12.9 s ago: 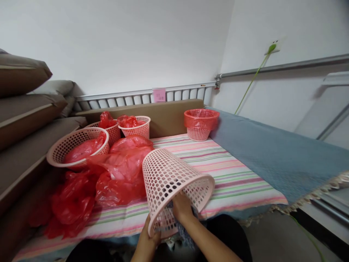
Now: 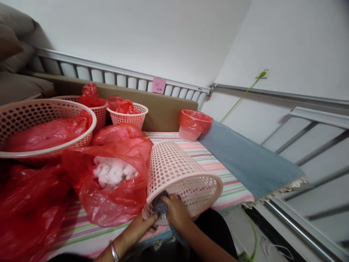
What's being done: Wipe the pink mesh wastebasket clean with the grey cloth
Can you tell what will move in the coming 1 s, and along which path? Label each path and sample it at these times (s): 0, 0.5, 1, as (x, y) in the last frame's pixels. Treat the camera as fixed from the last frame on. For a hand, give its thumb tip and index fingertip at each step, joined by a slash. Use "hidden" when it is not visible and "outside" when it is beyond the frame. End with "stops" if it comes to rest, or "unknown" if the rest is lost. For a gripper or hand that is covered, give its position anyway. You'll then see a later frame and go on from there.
grey cloth: (162, 210) (163, 224) (165, 205)
left hand: (159, 214)/(157, 212) (160, 212)/(158, 204) (156, 210)/(156, 229)
right hand: (170, 211)/(160, 199) (162, 209)/(155, 195) (175, 209)/(165, 199)

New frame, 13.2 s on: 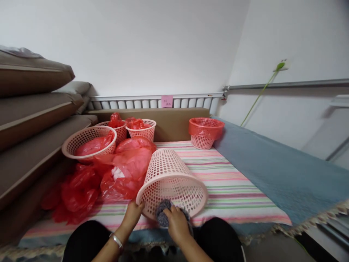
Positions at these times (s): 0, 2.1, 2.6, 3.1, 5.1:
grey cloth: (164, 212) (164, 213) (162, 220) (160, 227) (155, 228)
left hand: (147, 199)/(147, 200) (150, 207)/(151, 209) (152, 206)/(154, 217) (153, 205)/(154, 217) (150, 214)/(151, 207)

